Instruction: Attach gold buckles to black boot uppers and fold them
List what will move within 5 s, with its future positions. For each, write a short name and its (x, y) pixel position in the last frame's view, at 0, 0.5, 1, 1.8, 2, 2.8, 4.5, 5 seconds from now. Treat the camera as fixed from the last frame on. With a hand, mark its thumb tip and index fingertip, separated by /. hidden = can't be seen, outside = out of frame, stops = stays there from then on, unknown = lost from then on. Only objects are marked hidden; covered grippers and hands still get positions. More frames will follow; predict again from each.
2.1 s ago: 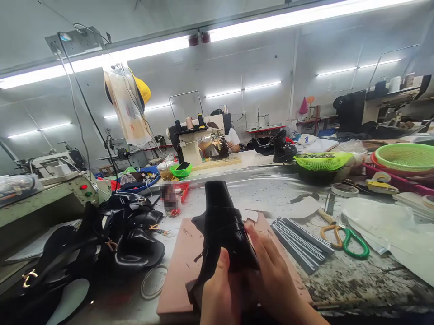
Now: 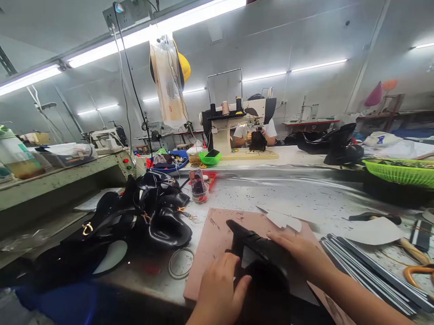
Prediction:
black leather boot upper: (263, 264) (273, 272) (275, 272) (277, 266) (275, 266) (274, 266) (274, 266) (274, 276)
black reinforcement strip: hidden hidden hidden hidden hidden (359, 255) (280, 287) (246, 271)
left hand: (253, 276)/(251, 261) (257, 280)/(266, 278) (261, 284)/(268, 274) outside/(298, 317) outside/(298, 320) (289, 307)/(287, 292) (284, 305)/(290, 311) (245, 256)/(240, 260)
right hand: (281, 244)/(266, 238) (284, 252)/(264, 243) (312, 239)/(311, 238) (350, 241)/(354, 245) (349, 243)/(352, 244) (353, 246)/(353, 249) unknown

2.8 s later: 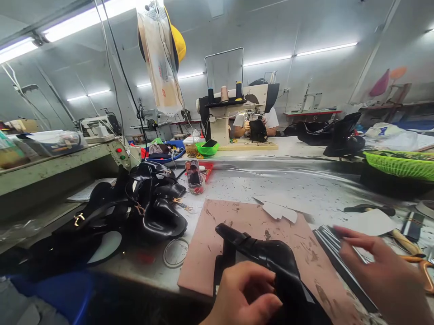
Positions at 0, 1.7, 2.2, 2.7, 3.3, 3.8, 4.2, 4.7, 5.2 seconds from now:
black leather boot upper: (273, 262) (273, 262) (266, 270) (273, 271) (268, 274) (268, 275) (267, 274) (267, 272) (265, 271)
black reinforcement strip: (353, 248) (272, 282) (239, 264) (219, 253) hidden hidden hidden hidden hidden
left hand: (281, 304)/(280, 287) (276, 300)/(282, 306) (239, 251)/(233, 254) (198, 245)/(195, 242) (219, 251)/(221, 247) (214, 249)/(224, 252) (222, 241)/(226, 246) (248, 259)/(248, 260) (267, 275)/(263, 270)

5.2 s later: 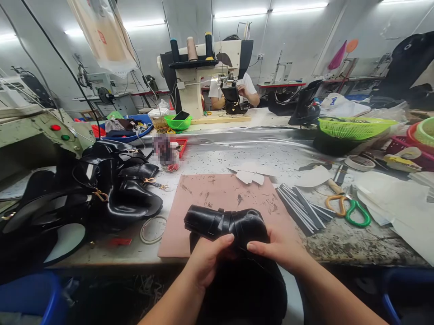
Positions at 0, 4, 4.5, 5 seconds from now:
black leather boot upper: (234, 231) (220, 199) stops
black fabric boot lining: hidden outside (323, 272) (296, 246)
right hand: (247, 245)/(241, 239) outside unknown

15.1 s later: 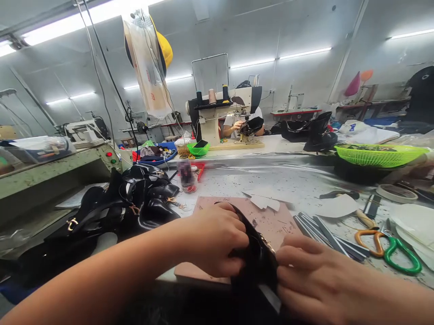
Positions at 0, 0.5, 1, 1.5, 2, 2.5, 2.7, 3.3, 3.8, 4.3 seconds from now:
black leather boot upper: (254, 257) (260, 244) (263, 244) (258, 240) (260, 239) (262, 241) (261, 240) (262, 239) (272, 245) (271, 248)
left hand: (239, 265)/(232, 258) (250, 251)/(238, 245) (259, 267)/(254, 260) (251, 253)/(245, 242) (249, 245)/(245, 236) (250, 245)/(244, 243) (253, 246)/(238, 252) (251, 255)/(248, 264) (259, 256)/(248, 261) (249, 260)/(262, 269)
right hand: (287, 285)/(288, 307) (291, 281)/(301, 316) (294, 288)/(297, 298) (282, 254)/(294, 262) (279, 237)/(290, 248) (281, 240)/(293, 253) (282, 244)/(295, 256) (281, 242)/(296, 254) (276, 248)/(294, 261) (273, 246)/(287, 258)

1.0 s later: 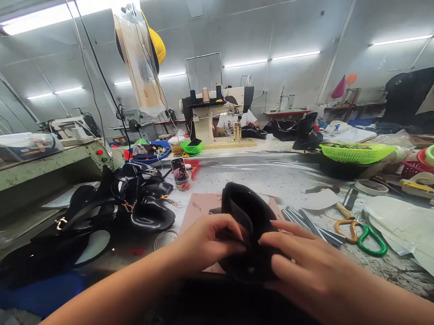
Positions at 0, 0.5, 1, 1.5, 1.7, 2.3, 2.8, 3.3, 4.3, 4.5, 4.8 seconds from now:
black leather boot upper: (248, 230) (244, 227) (246, 226) (248, 228) (247, 228) (247, 226) (255, 231) (254, 233) (258, 264) (260, 268) (260, 268)
left hand: (244, 251)/(240, 244) (237, 239)/(233, 229) (236, 232)/(233, 225) (237, 233)/(232, 232) (239, 233)/(226, 239) (237, 240)/(234, 248) (244, 241)/(234, 245) (235, 244)/(246, 252) (241, 258)/(241, 263) (230, 265)/(239, 269) (237, 268)/(248, 259)
right hand: (272, 265)/(275, 275) (264, 239)/(274, 244) (263, 224)/(271, 233) (264, 226)/(274, 237) (265, 230)/(276, 239) (263, 228)/(276, 237) (259, 233)/(274, 243) (256, 230)/(268, 241) (273, 248)/(289, 249) (271, 246)/(293, 247) (265, 249)/(286, 255)

